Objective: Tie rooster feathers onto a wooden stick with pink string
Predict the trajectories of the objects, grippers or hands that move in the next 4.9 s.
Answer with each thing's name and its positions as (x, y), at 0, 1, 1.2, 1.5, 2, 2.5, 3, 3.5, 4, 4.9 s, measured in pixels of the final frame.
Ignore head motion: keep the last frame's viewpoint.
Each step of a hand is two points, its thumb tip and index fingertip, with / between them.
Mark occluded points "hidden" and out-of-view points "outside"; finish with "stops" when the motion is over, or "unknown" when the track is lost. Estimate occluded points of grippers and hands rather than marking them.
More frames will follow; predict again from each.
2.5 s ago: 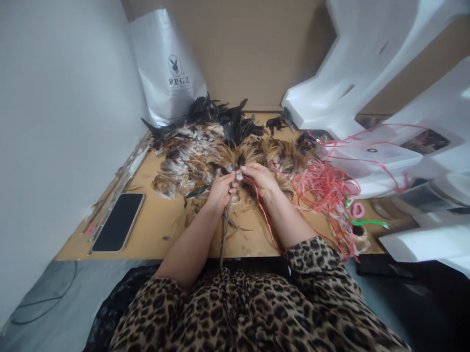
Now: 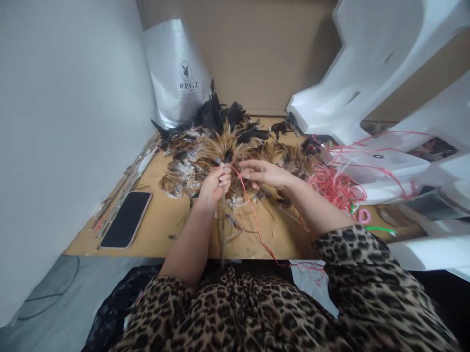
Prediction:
wooden stick with tied rooster feathers: (225, 156) (222, 157) (225, 156) (231, 157) (235, 160) (248, 158) (256, 163) (262, 189) (243, 189) (242, 159)
pink string: (254, 215) (246, 214) (249, 214) (254, 213) (263, 213) (273, 220) (274, 225) (317, 225) (310, 217) (270, 221)
left hand: (225, 167)/(223, 168) (220, 168)/(217, 169) (227, 168)/(222, 170) (234, 170)/(228, 172) (238, 171)/(236, 172) (248, 182)/(250, 183) (248, 188)/(255, 178) (242, 192)/(250, 186) (218, 197)/(241, 185) (248, 176)/(243, 176)

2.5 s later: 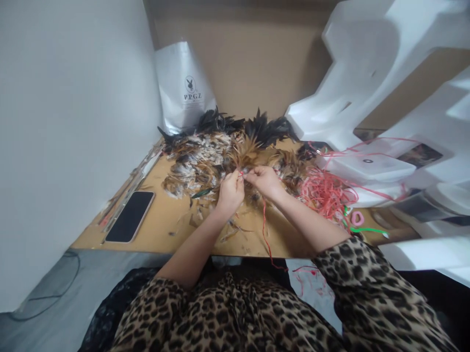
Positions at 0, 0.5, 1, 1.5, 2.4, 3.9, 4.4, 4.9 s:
wooden stick with tied rooster feathers: (243, 159) (251, 165) (255, 187) (237, 187) (238, 160) (249, 161) (250, 162) (253, 162)
pink string: (264, 215) (265, 220) (296, 213) (292, 208) (259, 216) (261, 220) stops
left hand: (243, 182)/(245, 183) (244, 188)/(250, 179) (237, 190)/(244, 184) (213, 192)/(234, 182) (242, 176)/(239, 176) (250, 182)/(249, 171) (252, 178)/(250, 176) (254, 173)/(253, 174)
right hand: (242, 175)/(249, 181) (247, 180)/(249, 186) (252, 169)/(253, 171) (249, 167)/(251, 169) (242, 176)/(242, 181) (247, 175)/(247, 180) (250, 175)/(247, 178) (251, 174)/(248, 177)

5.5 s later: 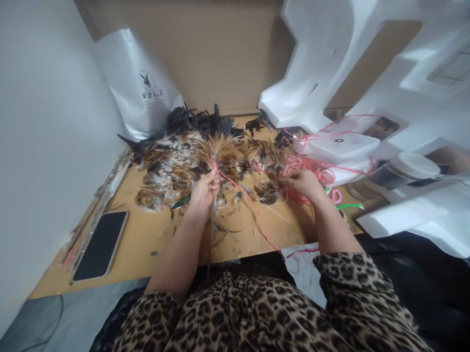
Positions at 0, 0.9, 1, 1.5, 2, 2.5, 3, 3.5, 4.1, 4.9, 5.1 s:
wooden stick with tied rooster feathers: (214, 159) (219, 160) (218, 159) (216, 162) (219, 163) (220, 163) (222, 163) (214, 162) (209, 171) (214, 206) (202, 184)
pink string: (254, 210) (254, 218) (253, 217) (242, 202) (243, 206) (250, 218) (253, 219) (249, 211) (256, 226) (253, 229) (252, 229)
left hand: (215, 173)/(216, 171) (221, 174)/(222, 175) (222, 174)/(223, 175) (221, 175)/(222, 177) (222, 175)/(225, 178) (222, 174)/(226, 177) (223, 174)/(226, 179) (216, 172)/(218, 179) (202, 188)/(206, 194) (187, 225)/(197, 211) (185, 208)/(187, 209)
right hand: (285, 180)/(286, 183) (224, 164)/(232, 168) (222, 166)/(230, 170) (220, 172)/(226, 176) (219, 177)/(227, 185) (221, 169)/(228, 178) (222, 170)/(224, 174) (218, 174)/(223, 184) (209, 195)/(212, 198) unknown

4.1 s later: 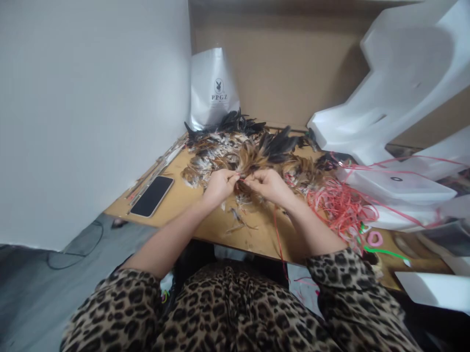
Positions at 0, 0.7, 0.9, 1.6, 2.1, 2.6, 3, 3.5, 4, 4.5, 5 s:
wooden stick with tied rooster feathers: (250, 164) (251, 187) (246, 169) (246, 171) (242, 174) (250, 169) (251, 167) (254, 168) (260, 167) (255, 162) (249, 161)
pink string: (276, 223) (273, 225) (272, 226) (247, 222) (240, 220) (247, 224) (255, 220) (258, 219) (260, 219) (290, 222) (278, 217)
left hand: (239, 176)/(240, 183) (229, 192)/(236, 188) (229, 181)/(227, 185) (240, 179)/(237, 179) (233, 184)/(233, 181) (242, 185)/(243, 176) (248, 177)/(251, 182) (252, 181)/(249, 181) (259, 180)/(258, 183) (253, 175)/(253, 175) (245, 172)/(245, 171)

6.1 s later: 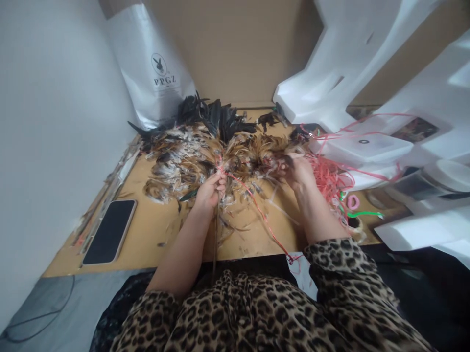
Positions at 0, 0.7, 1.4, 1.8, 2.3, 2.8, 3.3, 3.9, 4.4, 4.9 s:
wooden stick with tied rooster feathers: (220, 157) (227, 163) (226, 162) (222, 161) (227, 161) (230, 160) (228, 161) (234, 163) (228, 174) (218, 186)
pink string: (261, 213) (262, 218) (261, 217) (257, 210) (260, 211) (255, 214) (260, 215) (264, 226) (286, 224) (278, 216)
small tuft of brown feathers: (279, 166) (234, 169) (232, 168) hidden hidden hidden hidden hidden hidden hidden
left hand: (223, 173)/(221, 173) (230, 175)/(230, 175) (232, 174)/(231, 177) (229, 173)/(227, 176) (232, 174)/(232, 178) (231, 173)/(232, 183) (232, 173)/(228, 180) (232, 179)/(232, 187) (219, 187)/(219, 179) (199, 199)/(204, 198)
right hand: (283, 156)/(291, 159) (237, 171)/(243, 173) (243, 172)/(243, 168) (322, 144)/(325, 163) (234, 171)/(239, 175) (229, 170)/(236, 174) (230, 175)/(235, 179) (234, 182)/(237, 187) (234, 179)/(235, 181) (222, 170)/(227, 171)

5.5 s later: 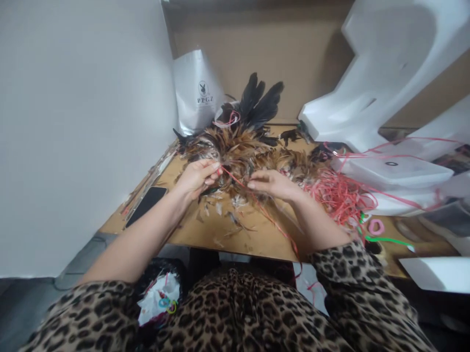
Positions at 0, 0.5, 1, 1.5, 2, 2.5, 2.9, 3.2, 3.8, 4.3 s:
wooden stick with tied rooster feathers: (228, 154) (238, 165) (239, 167) (245, 161) (248, 163) (252, 161) (256, 163) (258, 162) (253, 164) (250, 166)
pink string: (266, 210) (249, 193) (241, 192) (264, 216) (249, 177) (249, 173) (251, 176) (256, 176) (252, 175) (253, 181)
left hand: (224, 166)/(219, 170) (238, 175)/(233, 175) (233, 178)/(233, 180) (240, 181)/(244, 174) (250, 180)/(248, 179) (250, 178)/(250, 173) (255, 180)/(254, 172) (259, 172)/(258, 179) (254, 175)/(250, 184) (251, 175)/(248, 182)
right hand: (248, 188)/(245, 185) (235, 176)/(240, 180) (236, 179)/(237, 182) (240, 170)/(245, 178) (248, 175)/(252, 180) (248, 174)/(251, 179) (252, 172)/(256, 178) (255, 174)/(258, 180) (251, 177)/(254, 183) (257, 180)/(257, 187)

